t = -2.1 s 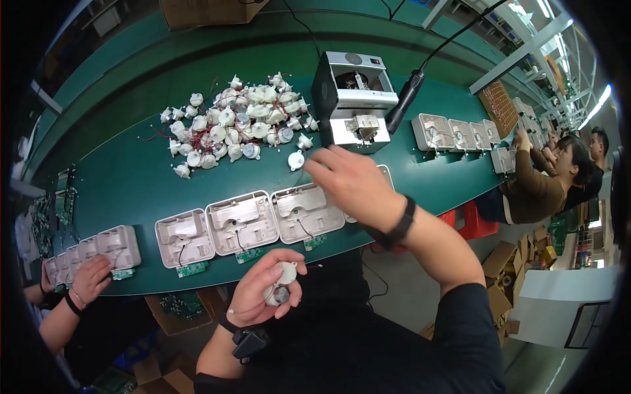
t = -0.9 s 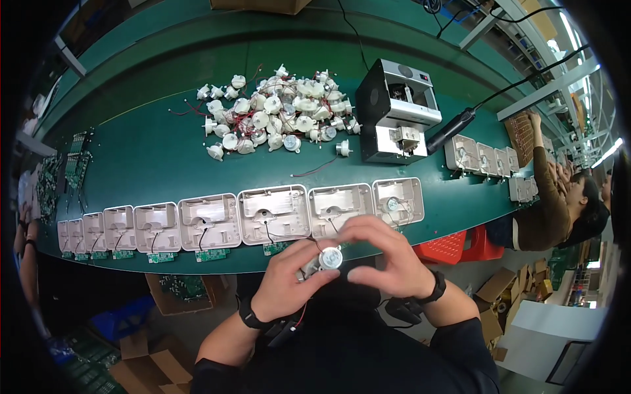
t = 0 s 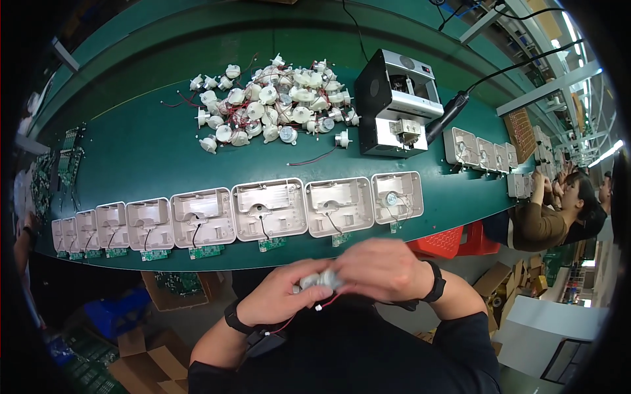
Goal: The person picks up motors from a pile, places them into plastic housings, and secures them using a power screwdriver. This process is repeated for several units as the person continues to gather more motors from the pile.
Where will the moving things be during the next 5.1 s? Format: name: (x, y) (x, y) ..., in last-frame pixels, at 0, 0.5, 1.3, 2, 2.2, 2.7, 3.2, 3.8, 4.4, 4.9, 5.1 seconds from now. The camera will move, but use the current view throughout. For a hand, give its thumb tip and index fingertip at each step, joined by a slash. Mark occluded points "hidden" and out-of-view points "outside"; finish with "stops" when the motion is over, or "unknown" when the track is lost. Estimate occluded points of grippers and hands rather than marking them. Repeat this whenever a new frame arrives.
small white and silver motor: (330, 280) (328, 210) stops
small white and silver motor: (310, 283) (296, 280) (292, 262) (273, 275) (267, 276) (263, 281) (260, 214) stops
small white and silver motor: hidden (283, 301) (279, 290) (261, 294) (256, 295) (244, 297) (240, 291) (230, 283) (232, 276) (216, 286) (215, 259)
left hand: (327, 295)/(332, 271) (299, 284)/(310, 266) (278, 263)/(294, 248) (265, 281)/(275, 260) (260, 285)/(269, 259) (272, 294)/(255, 260) (227, 282)/(246, 275) (201, 270)/(236, 266) (226, 282)/(227, 259) (229, 297)/(202, 283) (207, 281)/(167, 264)
right hand: (346, 281)/(345, 269) (340, 222)/(335, 213) (313, 272)/(306, 249) (290, 284)/(277, 259) (278, 284)/(266, 255) (276, 290)/(264, 264) (273, 218)/(269, 209) (241, 302)/(229, 271) (235, 292)/(229, 264) (224, 285)/(224, 278) (223, 267)/(230, 256)

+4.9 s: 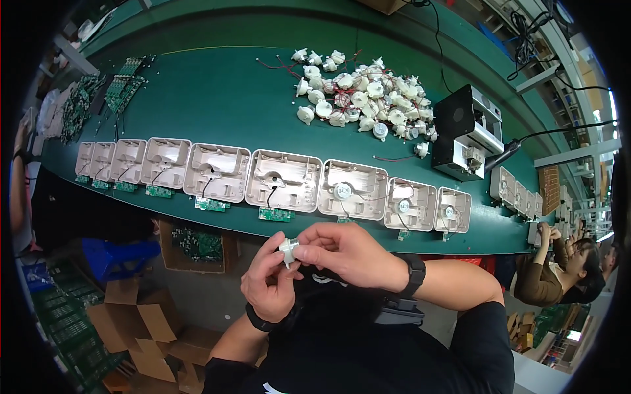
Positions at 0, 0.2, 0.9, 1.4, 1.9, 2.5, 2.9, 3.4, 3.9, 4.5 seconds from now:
black power screwdriver: (503, 156) (503, 156) (503, 156) (503, 156) (503, 156) (493, 158) (499, 159) (542, 185) (535, 160) (525, 226)
small white and silver motor: (289, 251) (304, 222) (293, 184) (279, 182) (266, 181) stops
left hand: (295, 266)/(274, 245) (280, 245)/(245, 216) (277, 222)/(273, 197) (277, 223)/(269, 199) (258, 237)/(254, 199) (292, 209)/(283, 194) (309, 206)/(301, 197) (306, 207)/(301, 202) (287, 196)/(284, 178) (272, 211)/(277, 188)
right hand: (301, 251)/(296, 246) (312, 232)/(316, 224) (299, 192)/(300, 176) (275, 190)/(277, 177) (371, 185)/(379, 164) (505, 142)/(516, 157) (506, 148)/(508, 151) (544, 171)/(543, 164) (529, 140)/(530, 139) (521, 211)/(523, 207)

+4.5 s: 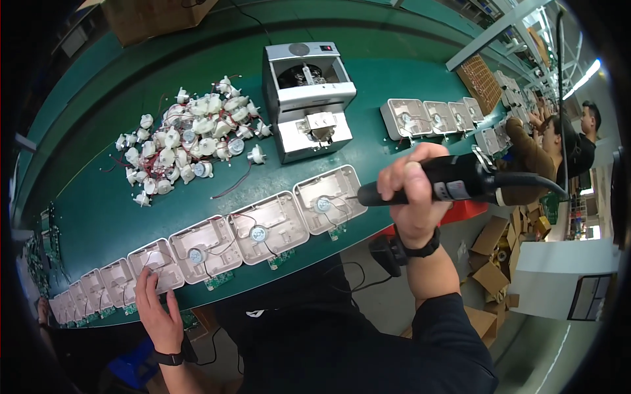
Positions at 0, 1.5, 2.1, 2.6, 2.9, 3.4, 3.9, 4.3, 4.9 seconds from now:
black power screwdriver: (432, 183) (409, 144) (394, 84) (400, 155) (396, 161) (387, 155) (399, 105) (380, 182) (371, 168)
white plastic housing: (156, 266) (167, 253) (171, 252) (172, 252) (173, 253) (173, 252) (185, 251) stops
left hand: (167, 294)/(157, 275) (210, 271)/(203, 256) (159, 262)/(136, 248) (157, 257)/(141, 246) (158, 258)/(145, 249) (158, 257)/(148, 250) (172, 257)/(150, 242) (176, 260)/(152, 242) (179, 259)/(153, 241)
right hand: (412, 166)/(416, 155) (387, 129)/(392, 127) (366, 71)/(367, 68) (372, 147)/(378, 132) (365, 152)/(374, 138) (366, 144)/(374, 136) (372, 87)/(374, 85) (344, 178)/(353, 160) (341, 165)/(350, 150)

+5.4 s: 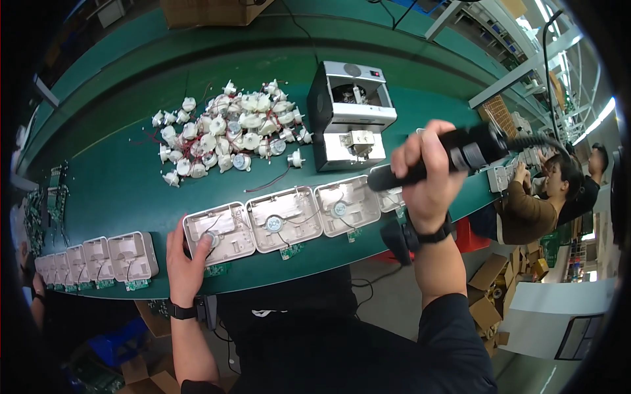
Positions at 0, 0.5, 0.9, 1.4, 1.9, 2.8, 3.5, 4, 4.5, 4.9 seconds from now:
black power screwdriver: (442, 158) (389, 202) (425, 180) (428, 179) (376, 229) (378, 216) (350, 199) (438, 122) (366, 219) (334, 213)
white plastic housing: (219, 234) (219, 234) (219, 234) (240, 231) (245, 231) (236, 230) (236, 230) (236, 230) (248, 229) (247, 229)
left hand: (206, 240)/(184, 216) (207, 239)/(186, 216) (208, 238)/(187, 216) (228, 237)/(206, 213) (236, 237)/(211, 211) (304, 230)/(302, 214) (303, 226)/(301, 211) (286, 230)/(277, 199) (235, 240)/(213, 215) (239, 240)/(215, 213)
right hand: (421, 135)/(422, 130) (355, 195)/(367, 184) (397, 165)/(405, 152) (411, 159)/(414, 150) (333, 231)/(350, 204) (330, 213)/(348, 195) (300, 198)/(312, 184) (419, 98)/(421, 97) (323, 215)/(336, 191) (289, 216)/(303, 197)

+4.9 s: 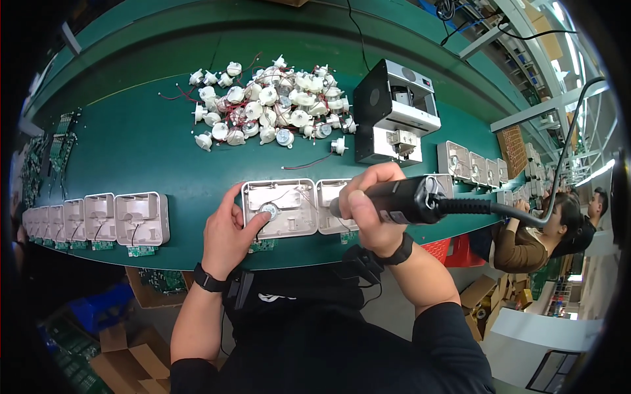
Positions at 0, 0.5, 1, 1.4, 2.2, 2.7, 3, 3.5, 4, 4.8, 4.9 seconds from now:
black power screwdriver: (391, 202) (483, 163) (452, 191) (374, 213) (486, 149) (427, 187) (326, 225) (301, 205) (256, 239) (263, 208) (293, 209)
small white and silver motor: (405, 207) (405, 207) (405, 207) (405, 207) (405, 207) (405, 207) (405, 207) (405, 207) (405, 207) (429, 220) (440, 221)
small white and silver motor: (362, 207) (362, 207) (362, 207) (362, 207) (362, 207) (362, 207) (362, 207) (362, 207) (362, 207) (409, 225) (423, 225)
small white and silver motor: (268, 211) (268, 211) (268, 211) (268, 211) (268, 211) (268, 211) hidden hidden hidden (325, 225) (346, 224)
white plastic housing: (441, 185) (441, 185) (441, 185) (441, 185) (441, 185) (441, 185) (441, 185) (441, 185) (441, 185) (485, 216) (491, 219)
white plastic housing: (410, 207) (410, 207) (410, 207) (410, 207) (410, 207) (410, 207) (410, 207) (410, 207) (410, 207) (446, 221) (457, 222)
white plastic housing: (336, 205) (336, 205) (336, 205) (336, 205) (336, 205) (336, 205) (336, 205) (336, 205) (336, 205) (389, 218) (405, 220)
white plastic housing: (279, 208) (287, 212) (298, 214) (297, 214) (300, 213) (298, 213) (289, 215) (284, 214) (339, 219) (348, 224) (366, 224)
left hand: (267, 218)/(244, 186) (270, 221)/(249, 189) (284, 221)/(262, 187) (287, 223)/(265, 188) (287, 225)/(263, 185) (292, 223)/(270, 186) (296, 226)/(274, 188) (295, 222)/(272, 185) (277, 281)/(271, 244) (284, 250)/(278, 226) (306, 251)/(301, 226)
right hand: (347, 198)/(363, 182) (464, 143)/(467, 139) (435, 176)/(437, 166) (322, 217)/(338, 191) (481, 125)/(482, 121) (420, 166)/(416, 152) (280, 235)/(302, 194) (256, 216)/(272, 186) (283, 272)/(306, 213) (440, 226)/(440, 225) (450, 225)/(450, 225)

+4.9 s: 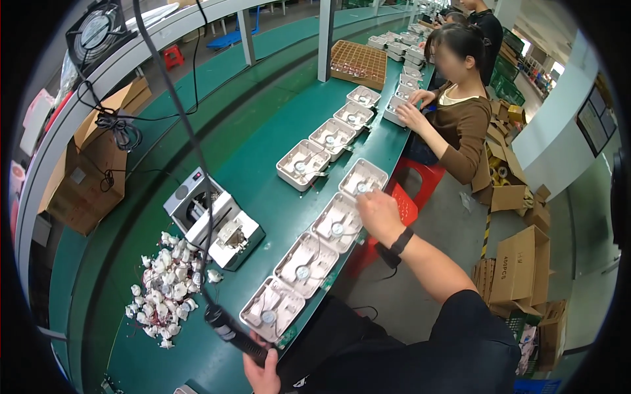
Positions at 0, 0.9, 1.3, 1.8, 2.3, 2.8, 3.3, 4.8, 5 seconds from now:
black power screwdriver: (237, 336) (306, 215) (301, 197) (327, 187) (305, 249) (224, 339) (216, 348) (246, 198) (246, 198)
small white and silver motor: (337, 229) (372, 142) (363, 130) (377, 129) hidden hidden hidden hidden hidden
small white and silver motor: (303, 273) (350, 173) (345, 160) (360, 156) hidden hidden hidden hidden hidden
small white and silver motor: (268, 317) (322, 214) (320, 201) hidden hidden hidden hidden hidden hidden
white plastic housing: (364, 181) (385, 116) (373, 104) (382, 105) (369, 132) stops
white plastic housing: (340, 223) (373, 139) (364, 126) (376, 126) (362, 145) stops
white plastic housing: (307, 265) (353, 169) (346, 155) (361, 152) (351, 162) stops
white plastic housing: (272, 309) (329, 205) (325, 191) (347, 182) (330, 193) stops
white plastic housing: outside outside outside outside outside (196, 392) (214, 367) (286, 274) (282, 292)
white plastic housing: outside outside outside outside outside outside (192, 393) (262, 308) (260, 310)
white plastic housing: outside outside outside outside outside outside outside (236, 345) (234, 348)
white plastic housing: outside outside outside outside outside outside outside (216, 380) (213, 381)
left hand: (270, 351)/(255, 338) (330, 242)/(320, 235) (326, 223)/(316, 218) (345, 217)/(328, 205) (334, 286)/(315, 275) outside outside outside/(200, 393) (186, 383)/(176, 378)
right hand: (363, 206)/(362, 205) (385, 134)/(388, 135) (376, 123)/(378, 123) (393, 119)/(392, 119) (295, 245)/(281, 236) (212, 344)/(204, 322) (207, 359)/(198, 336) (308, 248)/(309, 237) (259, 274)/(249, 261)

